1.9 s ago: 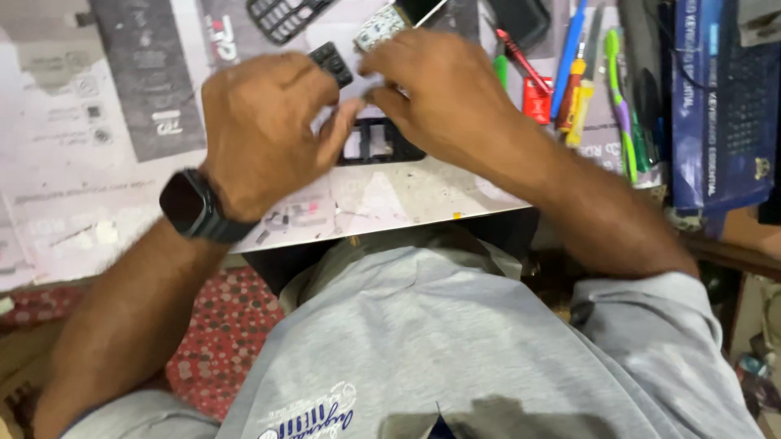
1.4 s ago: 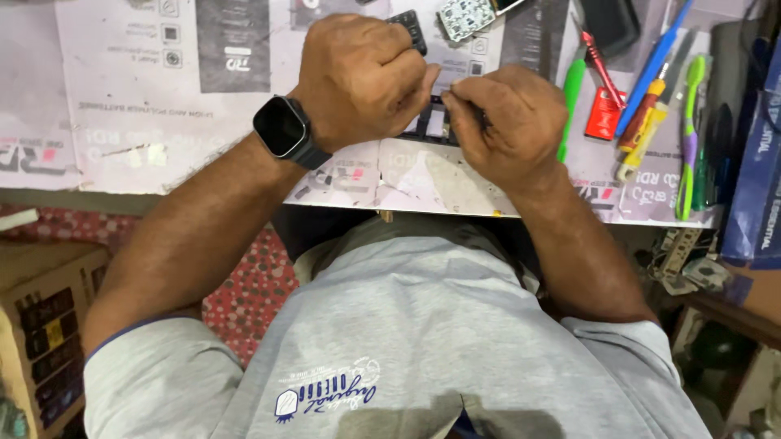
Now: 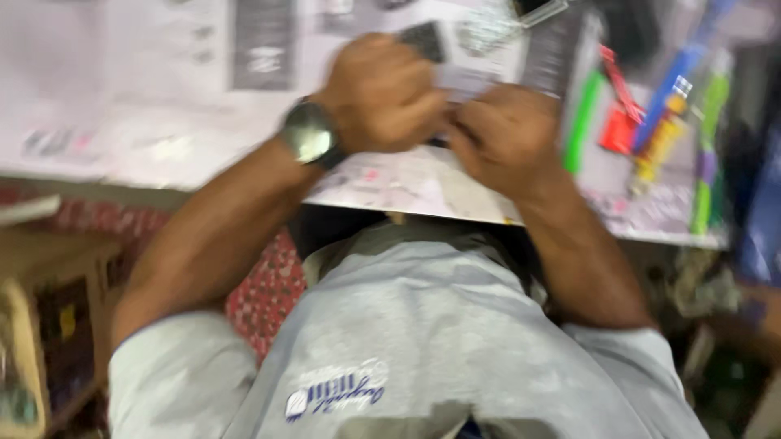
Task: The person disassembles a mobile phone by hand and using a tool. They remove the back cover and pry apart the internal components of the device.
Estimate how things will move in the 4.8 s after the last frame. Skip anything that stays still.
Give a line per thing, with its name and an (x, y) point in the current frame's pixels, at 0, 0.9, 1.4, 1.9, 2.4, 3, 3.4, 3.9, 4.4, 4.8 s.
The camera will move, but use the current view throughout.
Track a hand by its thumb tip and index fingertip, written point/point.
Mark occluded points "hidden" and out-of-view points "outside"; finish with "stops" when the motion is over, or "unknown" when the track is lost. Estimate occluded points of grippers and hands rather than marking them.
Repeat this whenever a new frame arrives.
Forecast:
green and purple toothbrush: (708, 152) (708, 152) (708, 152) (708, 152) (708, 152) (708, 152) (708, 152) (708, 152) (708, 131) (694, 133)
left hand: (431, 106)/(408, 109) (430, 87)/(388, 112) (416, 79)/(380, 104) (406, 70)/(374, 98) (407, 71)/(380, 97) (432, 61)/(389, 87) (434, 60)/(391, 80) stops
right hand: (443, 123)/(461, 119) (427, 171)/(444, 166) (483, 125)/(496, 130) (476, 123)/(486, 125) (460, 137)/(472, 130) (492, 150)/(506, 143) (509, 151)/(528, 143) (572, 127)/(589, 119) (713, 139)/(742, 127) (704, 137)/(723, 125)

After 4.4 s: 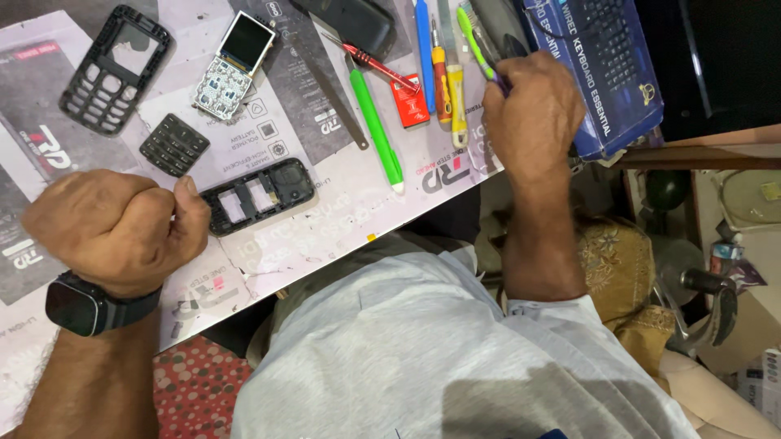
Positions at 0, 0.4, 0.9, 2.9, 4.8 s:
green and purple toothbrush: (493, 76) (481, 84) (345, 103) (331, 136) (415, 223)
left hand: (183, 179)/(152, 222) (185, 178)/(156, 217) (247, 206)/(214, 197) outside unknown
right hand: (490, 89)/(502, 69) (478, 93)/(485, 77) (364, 128)/(350, 97) (295, 188)/(295, 168) (436, 223)/(432, 187)

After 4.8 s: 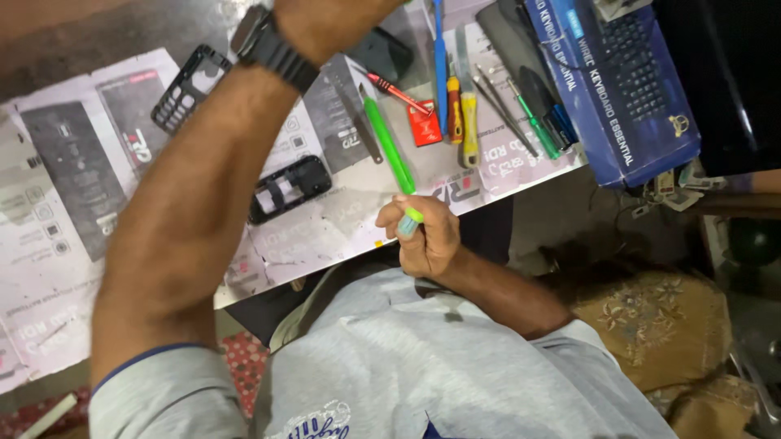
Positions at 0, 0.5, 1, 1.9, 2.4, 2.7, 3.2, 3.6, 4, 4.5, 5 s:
black phone inner frame: (288, 189) (288, 189) (288, 189) (309, 199) (302, 191) (308, 191) (305, 194) (290, 182) (259, 166) (244, 161) (243, 159)
green and purple toothbrush: (409, 228) (415, 201) (420, 171) (379, 167) (388, 179) (373, 178) (367, 188) (364, 174) (358, 208) (350, 211) (338, 220)
green plastic bottle: hidden (409, 27) (390, 56) (390, 56) (390, 56) (390, 56) hidden hidden hidden hidden hidden
right hand: (407, 218)/(404, 185) (412, 207)/(406, 177) (409, 189)/(397, 158) (352, 179)/(352, 160) (365, 190)/(364, 147) (365, 196)/(337, 167) (374, 200)/(335, 176) (366, 192)/(327, 166) (342, 219)/(315, 195) (339, 223)/(311, 199) (347, 226)/(306, 201)

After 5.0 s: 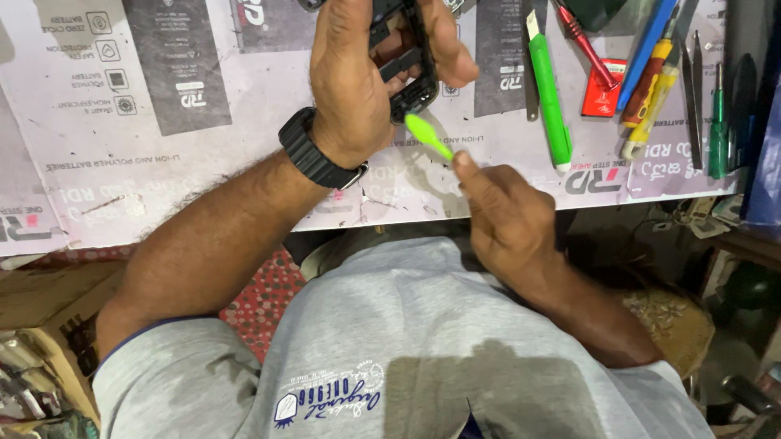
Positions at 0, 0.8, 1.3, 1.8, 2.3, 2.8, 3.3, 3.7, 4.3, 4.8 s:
black phone inner frame: (400, 51) (405, 53) (389, 32) (387, 34) (390, 31) (418, 41) (425, 54) (432, 63) (438, 85) (446, 87)
green and purple toothbrush: (461, 166) (489, 144) (511, 150) (488, 154) (488, 154) (563, 100) stops
green utility knife: (549, 98) (549, 98) (549, 98) (560, 102) (574, 106) (607, 88) (500, 208) (538, 201) (533, 203) (575, 160)
left hand: outside/(432, 36) outside/(434, 39) outside outside outside outside/(455, 6) outside/(457, 12) (450, 40)/(471, 33) (452, 30)/(478, 51) (480, 70)/(513, 39)
right hand: (487, 186)/(471, 147) (495, 179)/(477, 144) (513, 177)/(516, 135) (542, 134)/(570, 109) (564, 130)/(584, 109) (586, 100)/(598, 77) (508, 226)/(495, 165) (510, 186)/(513, 157) (499, 181)/(510, 166) (543, 144)/(541, 118)

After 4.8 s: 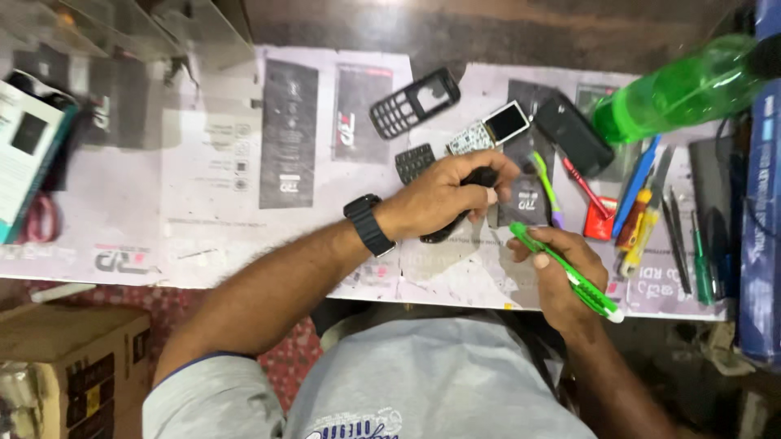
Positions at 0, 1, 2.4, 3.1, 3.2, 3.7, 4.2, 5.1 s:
black phone inner frame: (460, 205) (460, 224) (455, 229) stops
green utility knife: (564, 268) (545, 325) (514, 315) (522, 306) (515, 316) (509, 315) stops
left hand: (487, 194)/(512, 174) (501, 177)/(511, 187) (494, 184)/(490, 211) (491, 181)/(487, 211) (490, 181)/(489, 210) (493, 181)/(486, 214) (490, 180)/(488, 214) (489, 176)/(489, 213)
right hand: (537, 253)/(535, 232) (517, 299)/(528, 289) (487, 297)/(493, 285) (491, 291)/(498, 281) (492, 291)/(500, 283) (490, 294)/(493, 285) (480, 298)/(487, 290) (483, 302)/(487, 293)

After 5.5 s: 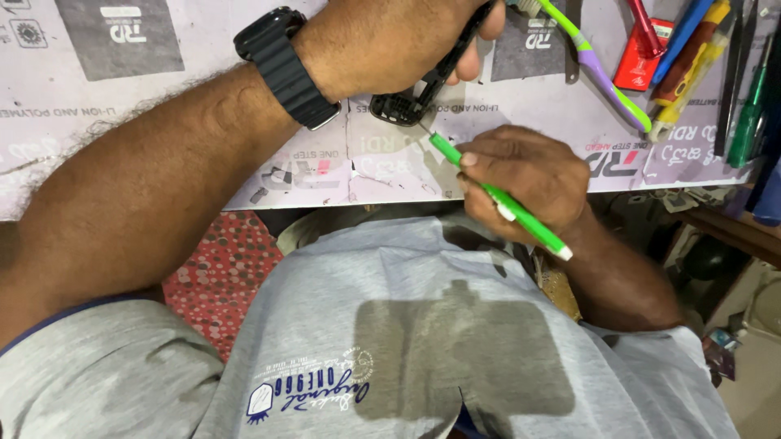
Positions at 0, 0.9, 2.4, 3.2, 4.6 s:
black phone inner frame: (434, 66) outside outside (464, 4) (459, 11)
green utility knife: (498, 195) (549, 161) (537, 161) (580, 138) (568, 144)
left hand: outside/(484, 36) outside outside outside outside
right hand: (464, 169)/(473, 155) (517, 129)/(531, 106) (507, 121)/(525, 95) (514, 101)/(526, 83) (508, 108)/(510, 95)

